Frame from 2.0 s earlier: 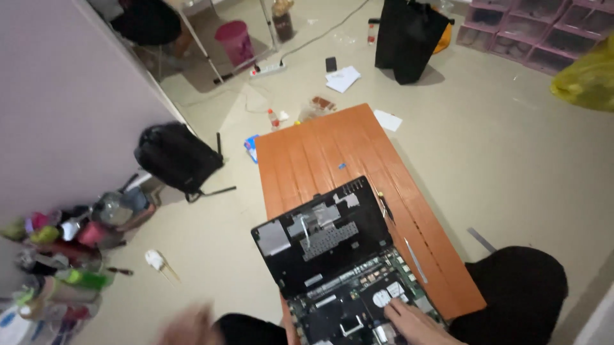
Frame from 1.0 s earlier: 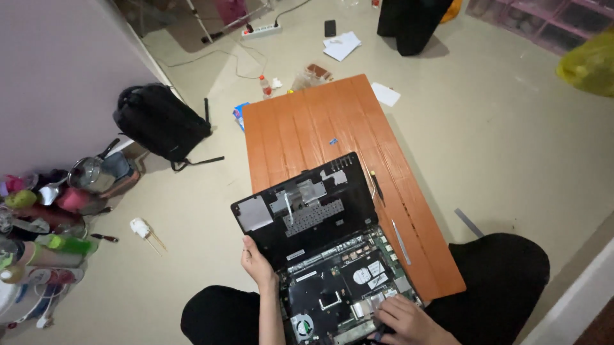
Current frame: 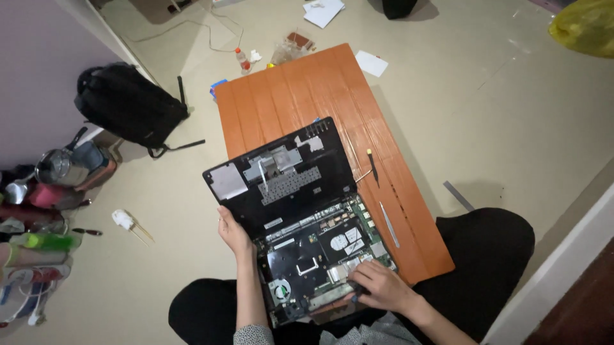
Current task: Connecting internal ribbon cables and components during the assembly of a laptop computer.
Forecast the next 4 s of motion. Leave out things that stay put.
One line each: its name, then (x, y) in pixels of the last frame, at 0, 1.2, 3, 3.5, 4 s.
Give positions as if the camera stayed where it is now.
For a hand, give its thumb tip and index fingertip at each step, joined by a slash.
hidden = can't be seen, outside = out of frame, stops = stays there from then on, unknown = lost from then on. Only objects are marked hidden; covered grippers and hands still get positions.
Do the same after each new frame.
opened black laptop: (303, 218) (307, 214) (304, 206) stops
left hand: (218, 210)/(237, 210) (333, 281)/(334, 266) (326, 266)/(318, 251) stops

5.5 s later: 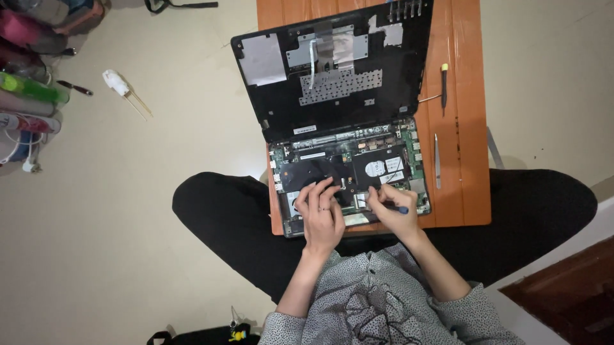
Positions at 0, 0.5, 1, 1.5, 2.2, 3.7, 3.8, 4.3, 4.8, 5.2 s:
blue-capped precision screwdriver: (393, 207) (393, 208) (425, 208) (459, 204) (411, 192) (403, 182) (403, 183) (399, 180) stops
left hand: (330, 198)/(338, 187) (331, 199)/(341, 190) (333, 200)/(356, 194) (335, 203)/(357, 199) (360, 196)/(364, 174) (384, 209)/(381, 172) (383, 209)/(380, 173) (385, 199)/(382, 172) stops
right hand: (369, 188)/(380, 205) (369, 190)/(380, 210) (410, 182)/(406, 199) (453, 178)/(444, 170) (406, 172)/(399, 163) (396, 170)/(395, 161) (395, 171)/(395, 161) (393, 172)/(397, 154) stops

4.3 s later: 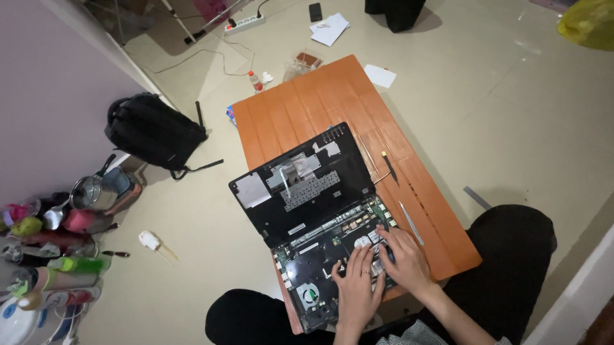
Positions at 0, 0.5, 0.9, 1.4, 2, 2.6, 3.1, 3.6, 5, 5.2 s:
blue-capped precision screwdriver: (390, 253) (390, 254) (389, 253) (403, 243) (405, 239) (404, 237) (402, 237) (404, 233) (406, 251) (407, 251)
left hand: (383, 274)/(371, 250) (383, 273)/(372, 249) (382, 273)/(372, 250) (379, 273)/(373, 255) (372, 265)/(369, 267) (373, 260)/(366, 262) (370, 253)/(366, 252) (376, 258)/(376, 250) (382, 255)/(379, 252) (382, 255)/(379, 252)
right hand: (382, 248)/(379, 232) (380, 248)/(377, 232) (381, 248)/(377, 234) (394, 241)/(388, 235) (395, 239)/(391, 234) (394, 240)/(389, 235) (392, 240)/(387, 236) (391, 244)/(392, 231) (392, 252)/(392, 258) (393, 251)/(392, 259)

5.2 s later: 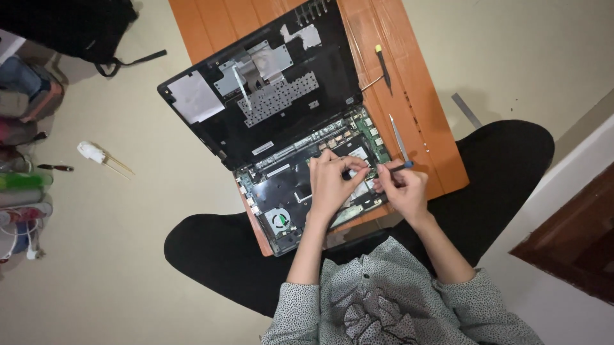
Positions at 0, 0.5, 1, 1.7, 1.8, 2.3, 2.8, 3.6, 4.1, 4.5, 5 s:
blue-capped precision screwdriver: (396, 169) (395, 163) (396, 159) (406, 206) (408, 205) (433, 161) (376, 97) (365, 90) stops
silver metal tweezers: (399, 139) (399, 139) (399, 139) (399, 139) (399, 139) (399, 139) (399, 139) (411, 147) (393, 157) (390, 157) (388, 155)
right hand: (378, 167)/(377, 175) (378, 163)/(379, 173) (381, 159)/(381, 169) (391, 191)/(389, 185) (392, 190)/(389, 185) (420, 154)/(425, 171) (382, 102)/(397, 109) (422, 138)/(420, 136) (399, 148)/(400, 147) (393, 149)/(396, 148) (394, 148)/(397, 146)

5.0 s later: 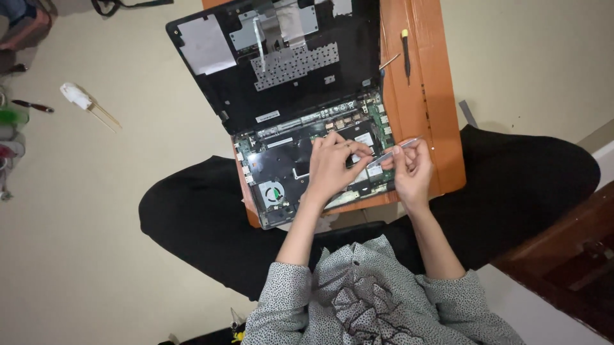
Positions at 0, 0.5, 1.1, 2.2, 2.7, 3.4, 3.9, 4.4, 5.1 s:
opened black laptop: (306, 114) (306, 115) (303, 125) (300, 120) (300, 119) (298, 124) (294, 128) stops
silver metal tweezers: (394, 152) (393, 153) (403, 155) (378, 158) (287, 196) stops
left hand: (369, 161)/(370, 155) (368, 166)/(368, 152) (324, 174)/(327, 162) (249, 199)/(241, 178) (254, 202)/(240, 178) (250, 201)/(246, 186) stops
right hand: (398, 147)/(401, 145) (397, 147)/(400, 146) (412, 144)/(414, 147) (380, 149)/(378, 149) (285, 205)/(280, 197) (288, 204)/(287, 199) stops

